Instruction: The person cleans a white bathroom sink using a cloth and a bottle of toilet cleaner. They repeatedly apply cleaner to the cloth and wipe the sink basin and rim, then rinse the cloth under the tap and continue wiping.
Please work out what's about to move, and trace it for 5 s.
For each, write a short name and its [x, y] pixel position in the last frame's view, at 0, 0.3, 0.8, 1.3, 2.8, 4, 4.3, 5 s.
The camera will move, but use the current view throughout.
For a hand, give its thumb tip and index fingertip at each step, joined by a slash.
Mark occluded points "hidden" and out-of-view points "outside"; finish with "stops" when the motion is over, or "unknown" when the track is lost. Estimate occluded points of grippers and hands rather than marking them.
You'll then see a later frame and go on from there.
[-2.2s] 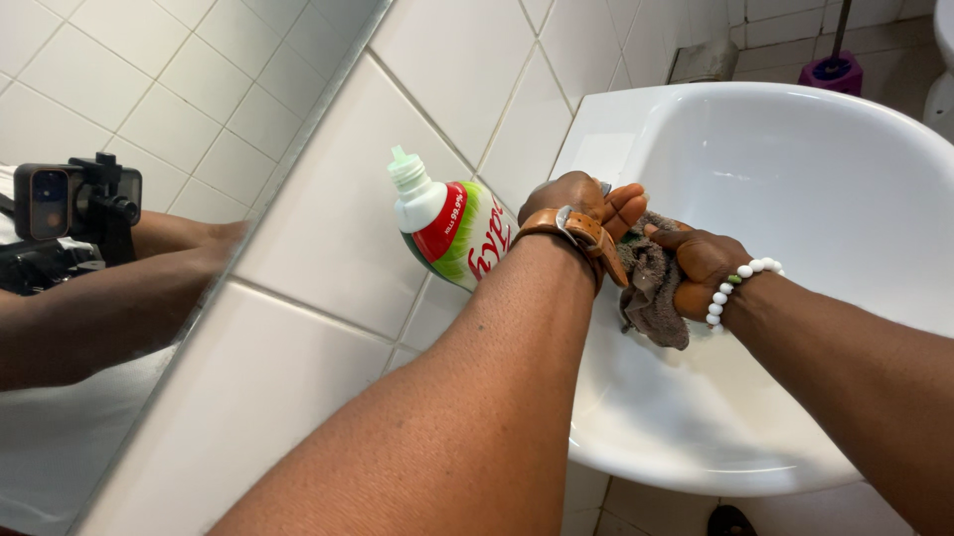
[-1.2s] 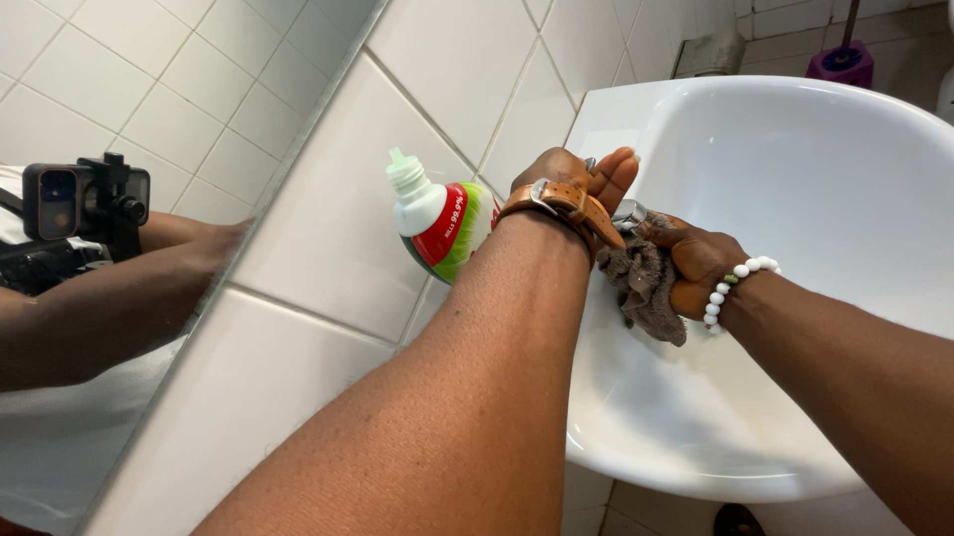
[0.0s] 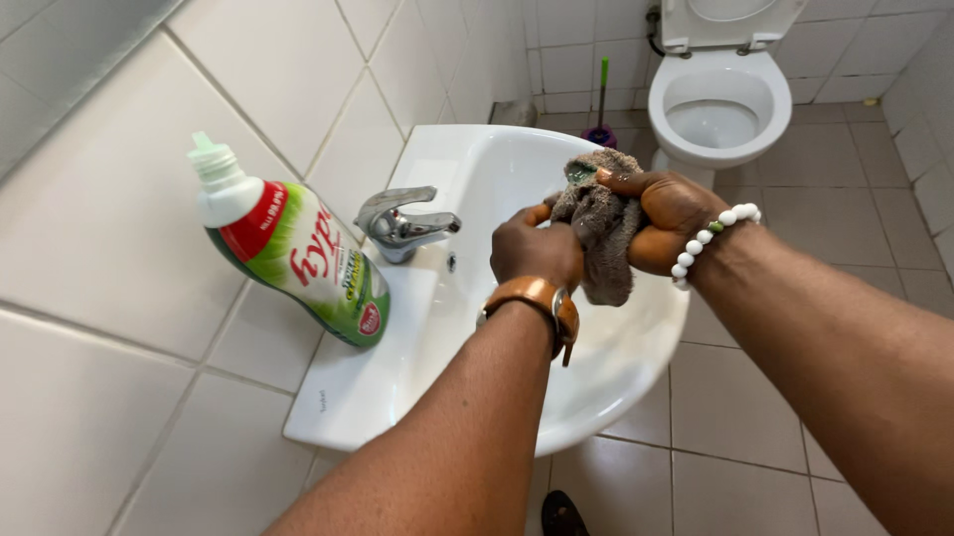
grey-brown cloth: [599, 223] [662, 192] [748, 259] [709, 247] [729, 271] [715, 234] [703, 209] [671, 233]
left hand: [563, 236]/[559, 213] [587, 214]/[593, 196] [665, 224]/[659, 206] [683, 210]/[669, 197] [690, 205]/[661, 192] [690, 191]/[658, 192] [686, 193]/[657, 191] [681, 193]/[652, 192]
right hand: [598, 163]/[574, 174] [699, 152]/[659, 148] [786, 207]/[745, 205] [732, 227]/[706, 228] [738, 270]/[733, 242] [721, 249]/[708, 217] [715, 226]/[693, 214] [692, 208]/[649, 226]

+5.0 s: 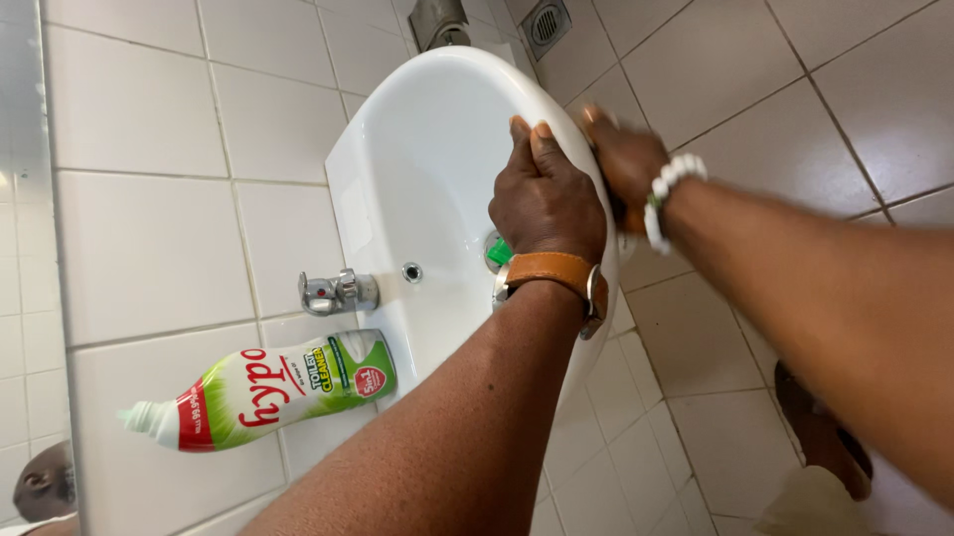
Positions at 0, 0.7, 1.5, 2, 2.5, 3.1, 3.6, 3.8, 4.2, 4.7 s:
grey-brown cloth: [593, 146] [588, 105] [595, 112] [588, 75] [575, 134] [581, 140] [592, 163] [536, 104] [560, 100] [613, 223]
left hand: [540, 129]/[529, 126] [553, 121]/[540, 119] [559, 106]/[562, 105] [561, 109]/[567, 125] [540, 122]/[558, 134] [530, 115]/[552, 133] [530, 137]/[541, 147] [533, 131]/[536, 133] [528, 125]/[551, 138] [525, 114]/[549, 128]
right hand: [594, 108]/[571, 146] [590, 90]/[571, 86] [612, 128]/[593, 91] [597, 84]/[571, 72] [595, 118]/[563, 110] [594, 146]/[568, 119] [598, 144]/[577, 130] [537, 108]/[518, 84] [564, 80]/[550, 91] [621, 167]/[610, 183]

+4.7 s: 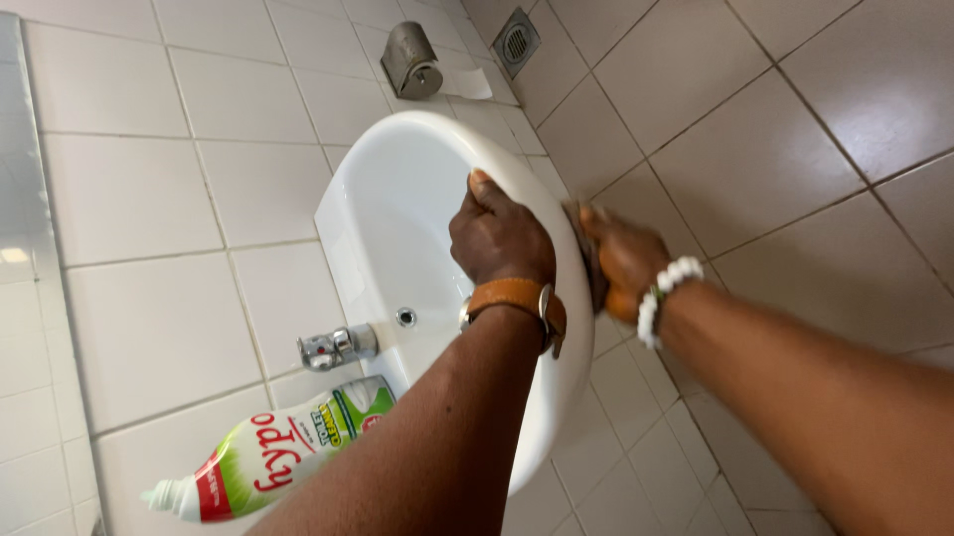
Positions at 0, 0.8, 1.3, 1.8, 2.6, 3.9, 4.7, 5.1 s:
grey-brown cloth: [584, 253] [511, 99] [571, 264] [597, 263] [610, 188] [600, 162] [629, 272] [592, 106]
left hand: [475, 169]/[505, 174] [500, 130]/[520, 131] [520, 188]/[551, 186] [557, 169]/[536, 147] [552, 150]/[533, 134] [545, 146]/[533, 131] [538, 133]/[533, 121] [549, 115]/[545, 107]
right hand: [583, 201]/[579, 212] [529, 104]/[497, 92] [571, 276]/[556, 224] [614, 266]/[603, 210] [618, 207]/[587, 178] [614, 163]/[594, 132] [652, 226]/[624, 203] [613, 88]/[577, 72]

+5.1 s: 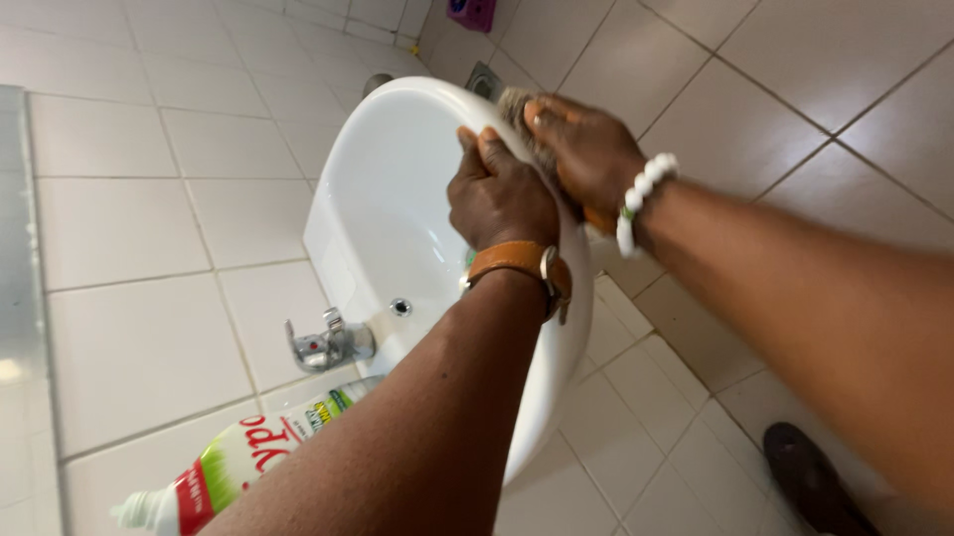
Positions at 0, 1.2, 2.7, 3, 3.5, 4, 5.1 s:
grey-brown cloth: [522, 122] [541, 98] [593, 246] [574, 152] [571, 187] [507, 82] [519, 83]
left hand: [488, 129]/[487, 133] [494, 98]/[498, 102] [490, 113]/[488, 119] [504, 66]/[485, 89] [489, 104]/[457, 118] [498, 102]/[469, 113] [474, 86]/[471, 86]
right hand: [533, 102]/[506, 102] [553, 92]/[527, 92] [596, 186]/[569, 177] [585, 97]/[547, 93] [584, 162]/[554, 161] [524, 74]/[507, 82] [542, 81]/[512, 74]

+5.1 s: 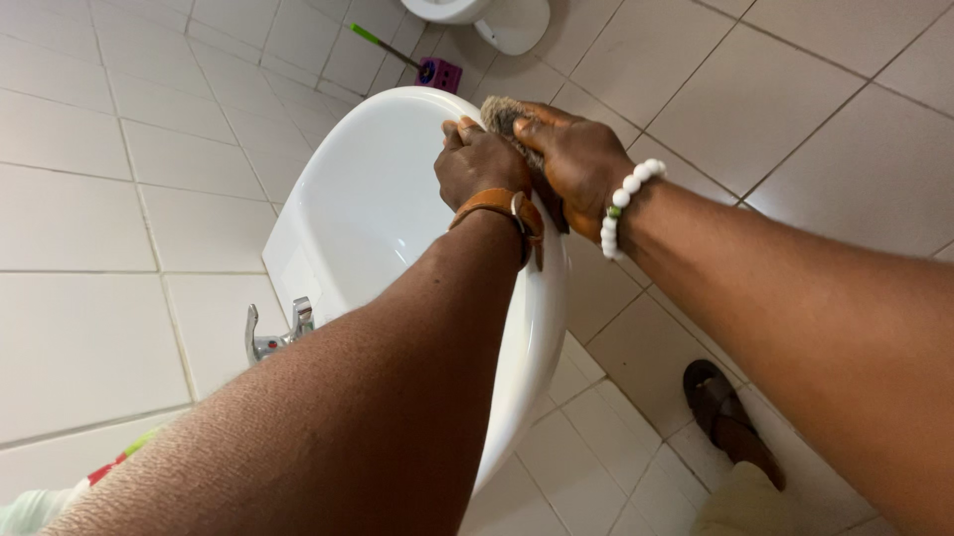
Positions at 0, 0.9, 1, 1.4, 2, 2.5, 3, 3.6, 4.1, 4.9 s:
grey-brown cloth: [510, 127] [542, 247] [542, 247] [569, 197] [541, 158] [514, 148] [542, 222] [477, 142] [557, 252] [518, 225]
left hand: [469, 130]/[465, 131] [486, 149]/[503, 176] [487, 152]/[501, 178] [503, 148]/[503, 158] [497, 131]/[493, 152] [486, 142]/[482, 157] [488, 191]/[484, 197] [487, 189]/[477, 197] [477, 185]/[472, 192] [494, 203]/[513, 210]
right hand: [530, 124]/[503, 120] [553, 265]/[547, 198] [554, 285]/[552, 226] [576, 167]/[562, 157] [555, 138]/[528, 134] [533, 140]/[507, 135] [550, 210]/[537, 207] [479, 131]/[474, 136] [553, 226]/[526, 237] [535, 254]/[540, 200]

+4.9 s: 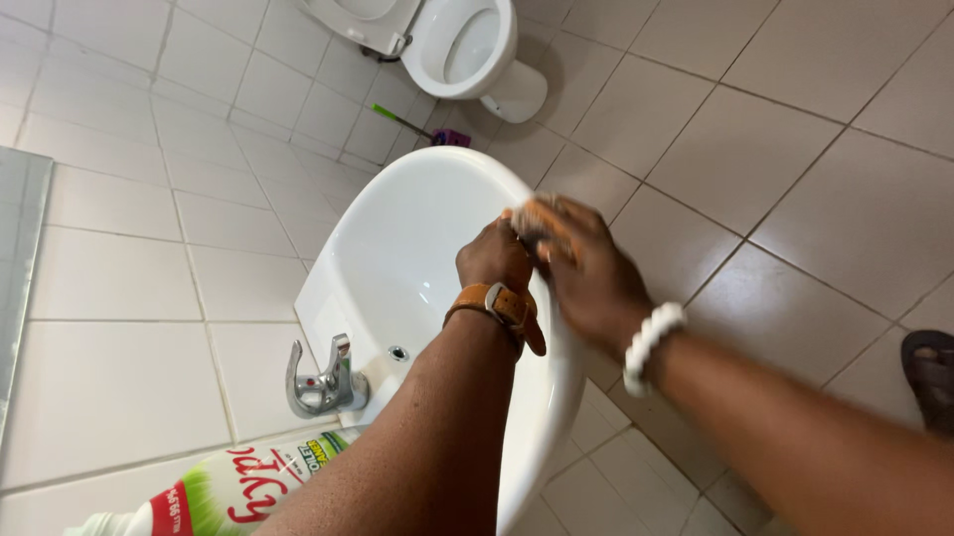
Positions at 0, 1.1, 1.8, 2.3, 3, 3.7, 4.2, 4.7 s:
grey-brown cloth: [531, 226] [542, 218] [547, 195] [548, 236] [542, 185] [524, 165] [550, 227] [548, 212]
left hand: [507, 215]/[524, 223] [495, 201]/[521, 212] [536, 213]/[512, 196] [525, 169]/[520, 203] [513, 166]/[490, 192] [506, 167]/[488, 193] [509, 187]/[496, 213] [516, 197]/[503, 222]
right hand: [547, 248]/[547, 205] [539, 244]/[531, 192] [553, 191]/[540, 206] [563, 226]/[550, 187] [550, 184]/[535, 169] [530, 166]/[519, 164] [563, 248]/[546, 210] [540, 194]/[520, 212]

